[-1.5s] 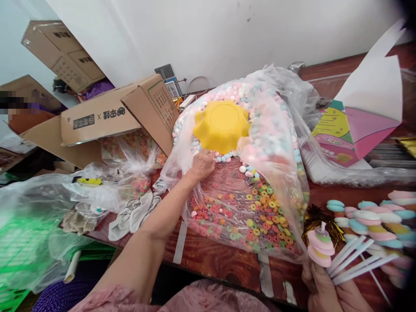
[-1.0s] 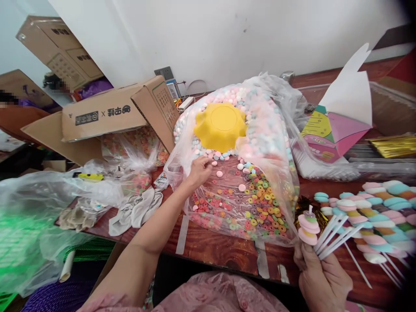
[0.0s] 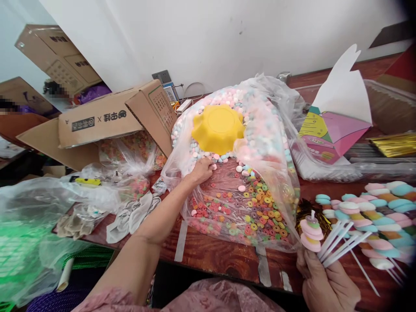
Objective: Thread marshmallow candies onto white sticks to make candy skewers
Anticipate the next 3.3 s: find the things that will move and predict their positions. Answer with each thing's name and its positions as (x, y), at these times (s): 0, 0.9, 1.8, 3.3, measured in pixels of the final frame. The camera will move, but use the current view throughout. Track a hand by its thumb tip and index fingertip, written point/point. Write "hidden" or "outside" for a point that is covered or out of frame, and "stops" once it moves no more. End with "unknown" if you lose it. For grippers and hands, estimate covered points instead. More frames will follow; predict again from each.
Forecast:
bunch of white sticks: (339, 243) (280, 242) (255, 235) (259, 242)
candy skewer: (311, 234) (264, 241) (246, 239) (254, 244)
pink marshmallow: (214, 166) (219, 193) (220, 214) (244, 221)
left hand: (213, 168)/(214, 171) (220, 193)/(222, 188) (223, 217)/(223, 208) (244, 219)/(246, 212)
right hand: (303, 251)/(305, 243) (273, 266)/(267, 257) (255, 258)/(251, 256) (270, 265)/(260, 266)

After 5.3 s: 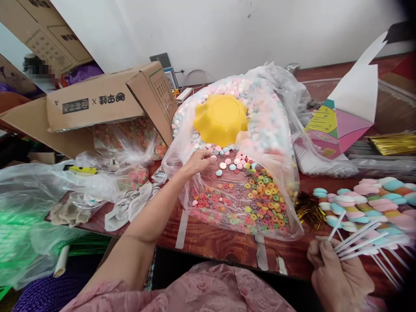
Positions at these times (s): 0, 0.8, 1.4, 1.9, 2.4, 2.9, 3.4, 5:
bunch of white sticks: (356, 243) (355, 243) (286, 232) (263, 230) (260, 227) (271, 234) hidden hidden
candy skewer: (335, 228) (333, 228) (265, 221) (251, 226) (251, 227) (259, 237) hidden hidden
pale pink marshmallow: hidden (223, 165) (231, 185) (234, 203) (239, 207) (248, 218) hidden hidden
left hand: (218, 160)/(217, 164) (224, 167)/(224, 165) (237, 191)/(233, 177) (239, 211)/(232, 197) (243, 214)/(243, 207) (250, 224)/(253, 219) (238, 196)/(242, 192) (240, 195)/(239, 199)
right hand: (320, 240)/(322, 240) (320, 242)/(321, 239) (278, 253)/(267, 245) (262, 249)/(258, 254) (260, 246)/(253, 248) (268, 252)/(263, 261) unknown

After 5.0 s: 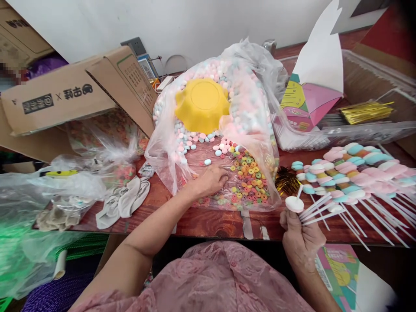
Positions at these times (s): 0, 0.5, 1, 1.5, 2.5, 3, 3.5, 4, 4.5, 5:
bunch of white sticks: hidden (261, 208) (246, 209) (244, 209) (299, 214) (286, 220) (285, 228) (282, 223) (273, 217) (250, 212)
candy skewer: hidden (252, 205) (240, 209) (233, 209) (279, 208) (272, 211) (272, 213) (270, 212) (262, 210) (245, 210)
pale pink marshmallow: hidden (253, 208) (242, 211) (235, 210) (279, 210) (272, 213) (273, 216) (271, 214) (264, 213) (247, 213)
blue and pink marshmallow: hidden hidden hidden hidden hidden hidden hidden (220, 150) (228, 175) (224, 194)
gummy ring candy: hidden (232, 190) (227, 197) (229, 203) (279, 205) (272, 209) (271, 213) (269, 210) (260, 208) (243, 209)
left hand: (225, 178)/(225, 181) (232, 189)/(232, 183) (222, 196)/(227, 194) (221, 199)/(228, 194) (216, 154)/(217, 158) (215, 144)/(216, 146) (218, 149)/(219, 150) (220, 153)/(219, 150) (237, 183)/(231, 172) (230, 204)/(223, 190)

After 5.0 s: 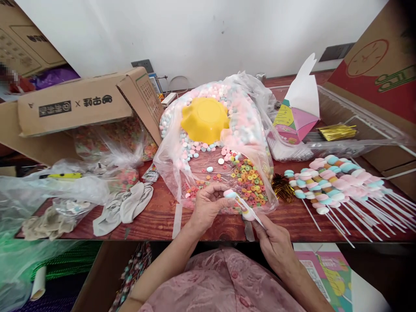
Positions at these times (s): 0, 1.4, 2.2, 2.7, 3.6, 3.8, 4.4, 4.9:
bunch of white sticks: (252, 214) (248, 211) (309, 210) (268, 210) (250, 210) (249, 210) (245, 213) (260, 211)
candy skewer: (247, 212) (241, 210) (293, 203) (258, 203) (240, 210) (241, 210) (236, 209) (241, 211)
pale pink marshmallow: (249, 215) (243, 215) (291, 209) (261, 209) (244, 215) (245, 215) (242, 215) (247, 216)
blue and pink marshmallow: (230, 194) (234, 199) (295, 199) (255, 198) (237, 206) (237, 207) (234, 207) (239, 208)
orange gummy ring candy: hidden hidden hidden (231, 179) (229, 191) (231, 196) (229, 201) (234, 203)
left hand: (237, 203)/(229, 191) (234, 202)/(238, 196) (241, 180)/(247, 181) (233, 180)/(229, 178) (230, 194)/(227, 190) (232, 200)/(230, 196) (227, 201)/(226, 198) (236, 202)/(237, 202)
right hand: (256, 223)/(246, 216) (246, 222)/(241, 226) (284, 214)/(281, 216) (264, 217)/(258, 213) (247, 221)/(240, 225) (247, 221)/(240, 223) (245, 221)/(240, 225) (253, 222)/(246, 217)

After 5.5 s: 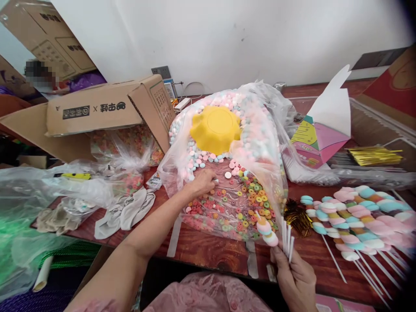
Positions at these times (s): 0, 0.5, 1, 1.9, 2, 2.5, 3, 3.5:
bunch of white sticks: (287, 241) (288, 241) (265, 231) (263, 239) (264, 239) (254, 240) (253, 233) (253, 230)
candy skewer: (266, 231) (266, 231) (251, 226) (247, 233) (248, 234) (243, 232) (242, 230) (239, 225)
pale pink marshmallow: (270, 239) (271, 239) (257, 233) (254, 242) (254, 243) (249, 242) (248, 237) (245, 235)
blue and pink marshmallow: (264, 228) (264, 229) (248, 221) (244, 229) (245, 229) (241, 229) (241, 226) (238, 224)
blue and white marshmallow: (228, 175) (229, 175) (237, 199) (229, 208) (229, 208) (229, 210) stops
orange gummy ring candy: (261, 220) (261, 222) (244, 215) (240, 221) (242, 222) (238, 222) hidden hidden
left hand: (220, 181)/(216, 184) (229, 178)/(234, 178) (240, 203)/(236, 192) (231, 215)/(226, 203) (231, 215)/(226, 203) (229, 216)/(231, 209) (227, 221)/(240, 220) (229, 215)/(234, 208)
right hand: (273, 249)/(270, 244) (274, 249)/(268, 244) (265, 247)/(257, 245) (263, 256)/(253, 249) (264, 256)/(254, 248) (258, 254)/(252, 259) (255, 250)/(249, 252) (251, 246)/(246, 249)

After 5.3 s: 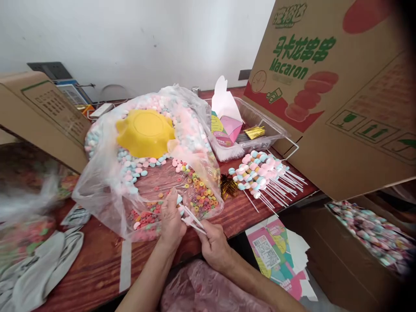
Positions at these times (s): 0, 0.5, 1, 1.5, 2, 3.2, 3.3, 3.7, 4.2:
bunch of white sticks: (194, 222) (288, 180) (275, 210) (256, 201) (243, 202) (239, 198) (234, 205) (202, 220) (200, 221)
candy skewer: (184, 212) (275, 171) hidden hidden hidden hidden hidden hidden hidden
pink marshmallow: hidden hidden hidden hidden hidden (173, 169) (173, 174) (172, 210) (172, 212)
left hand: (177, 187)/(181, 197) (164, 201)/(170, 194) (167, 208)/(169, 212) (174, 173)/(176, 173) (169, 164)/(171, 164) (175, 170)/(177, 173) unknown
right hand: (199, 227)/(192, 234) (271, 179)/(267, 183) (253, 202)/(249, 199) (241, 209)/(239, 203) (234, 210)/(233, 209) (233, 206)/(226, 203) (229, 213)/(223, 215) (203, 233)/(196, 238) (202, 234)/(202, 246)

